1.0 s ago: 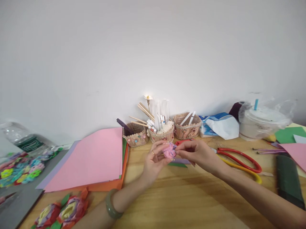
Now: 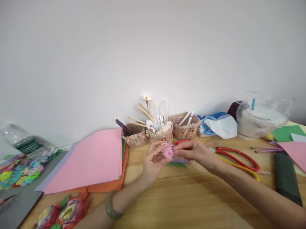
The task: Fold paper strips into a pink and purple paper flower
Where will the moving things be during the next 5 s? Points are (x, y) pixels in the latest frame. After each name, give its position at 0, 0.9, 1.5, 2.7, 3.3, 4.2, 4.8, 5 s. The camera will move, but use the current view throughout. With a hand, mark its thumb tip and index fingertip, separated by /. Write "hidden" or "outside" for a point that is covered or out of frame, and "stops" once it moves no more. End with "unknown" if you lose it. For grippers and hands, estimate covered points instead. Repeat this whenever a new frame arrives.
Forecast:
left hand: (170, 160)/(168, 147) (171, 162)/(170, 149) (171, 161)/(170, 148) (171, 164)/(169, 149) (171, 165)/(171, 151) (169, 160)/(166, 147) (165, 155)/(162, 144) (162, 153)/(162, 142)
right hand: (174, 152)/(171, 155) (174, 154)/(175, 158) (175, 154)/(172, 161) (177, 154)/(176, 161) (176, 157)/(174, 161) (176, 152)/(174, 156) (178, 154)/(169, 152) (179, 148)/(171, 148)

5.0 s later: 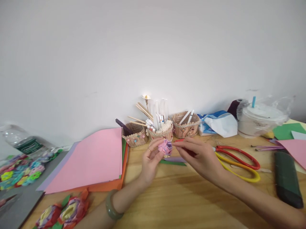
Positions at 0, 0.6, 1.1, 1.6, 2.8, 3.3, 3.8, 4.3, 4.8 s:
pink and purple paper flower: (165, 148) (167, 151) (167, 152) (169, 155) (169, 154) (169, 154) (170, 155) (168, 156) (170, 157)
left hand: (162, 152)/(162, 141) (161, 149)/(164, 141) (162, 148)/(166, 142) (164, 150)/(169, 144) (164, 151)/(166, 144) (165, 152)/(167, 145) (163, 150)/(168, 143) (162, 148)/(169, 144) (166, 151)/(172, 147)
right hand: (179, 147)/(171, 147) (176, 153)/(171, 153) (177, 153)/(173, 153) (176, 154)/(174, 156) (176, 151)/(172, 157) (174, 154)/(174, 157) (180, 146)/(176, 148) (177, 152)/(171, 152) (178, 154)/(173, 153)

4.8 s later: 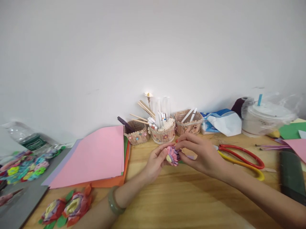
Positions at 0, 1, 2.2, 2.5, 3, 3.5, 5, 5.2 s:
pink and purple paper flower: (173, 155) (170, 146) (171, 148) (171, 148) (170, 147) (170, 149) (172, 152) (172, 151)
left hand: (168, 149)/(174, 145) (170, 154)/(165, 137) (173, 158)/(168, 142) (172, 159)/(168, 143) (172, 158)/(167, 142) (173, 159)/(167, 142) (166, 150)/(169, 141) (168, 153)/(169, 141)
right hand: (180, 152)/(175, 151) (179, 143)/(177, 151) (180, 148)/(177, 153) (181, 148)/(179, 154) (176, 146)/(175, 151) (177, 144)/(179, 154) (179, 148)/(172, 144) (180, 148)/(175, 147)

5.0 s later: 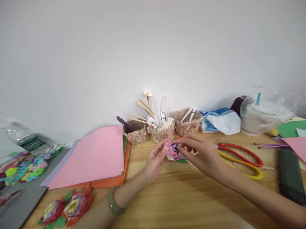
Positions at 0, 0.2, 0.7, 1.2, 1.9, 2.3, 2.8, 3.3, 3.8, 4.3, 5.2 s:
left hand: (166, 149)/(169, 140) (168, 152)/(169, 140) (169, 153)/(167, 139) (169, 155)/(165, 138) (167, 151)/(166, 137) (170, 154)/(165, 137) (168, 157)/(166, 144) (170, 154)/(166, 136) (172, 157)/(166, 140) (172, 159)/(166, 140) (174, 164)/(169, 143)
right hand: (179, 147)/(171, 144) (180, 147)/(175, 146) (181, 150)/(178, 152) (180, 150)/(177, 148) (181, 140)/(182, 148) (178, 145)/(176, 150) (178, 147)/(175, 153) (180, 150)/(176, 154) (180, 148)/(175, 154) (178, 149)/(175, 154) (177, 155)/(180, 157)

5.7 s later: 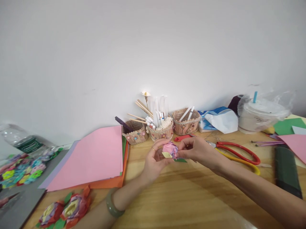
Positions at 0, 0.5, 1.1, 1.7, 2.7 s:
pink and purple paper flower: (170, 151) (166, 147) (166, 147) (165, 148) (168, 152)
left hand: (173, 162)/(167, 143) (171, 155)/(163, 139) (172, 156)/(163, 140) (155, 141)/(171, 146) (162, 144)/(170, 143)
right hand: (174, 154)/(179, 156) (176, 147)/(174, 149) (177, 148)/(174, 152) (178, 143)/(172, 143) (173, 151)/(172, 145)

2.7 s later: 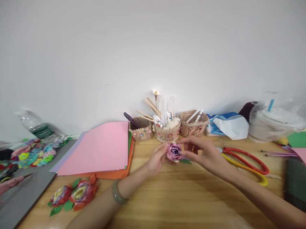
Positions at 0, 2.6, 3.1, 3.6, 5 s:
pink and purple paper flower: (174, 152) (104, 194) stops
green paper strip: (185, 162) (185, 162) (185, 162) (188, 165) (177, 156)
light purple paper strip: (182, 156) (182, 156) (182, 156) hidden (179, 162)
red paper strip: (188, 140) (188, 140) (188, 140) (188, 140) (180, 152)
right hand: (181, 151)/(178, 145) (175, 174)/(170, 173) (192, 163)/(186, 155) (190, 161)/(186, 161) (178, 152)/(182, 153)

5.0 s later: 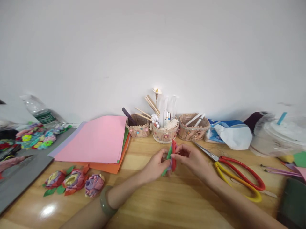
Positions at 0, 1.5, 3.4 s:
green paper strip: (168, 159) (167, 154) (160, 157)
light purple paper strip: (171, 164) (179, 145) (171, 150)
left hand: (176, 160)/(172, 158) (171, 161)/(175, 149) (148, 156)/(147, 145)
right hand: (171, 154)/(175, 156) (172, 152)/(175, 156) (228, 145)/(220, 134)

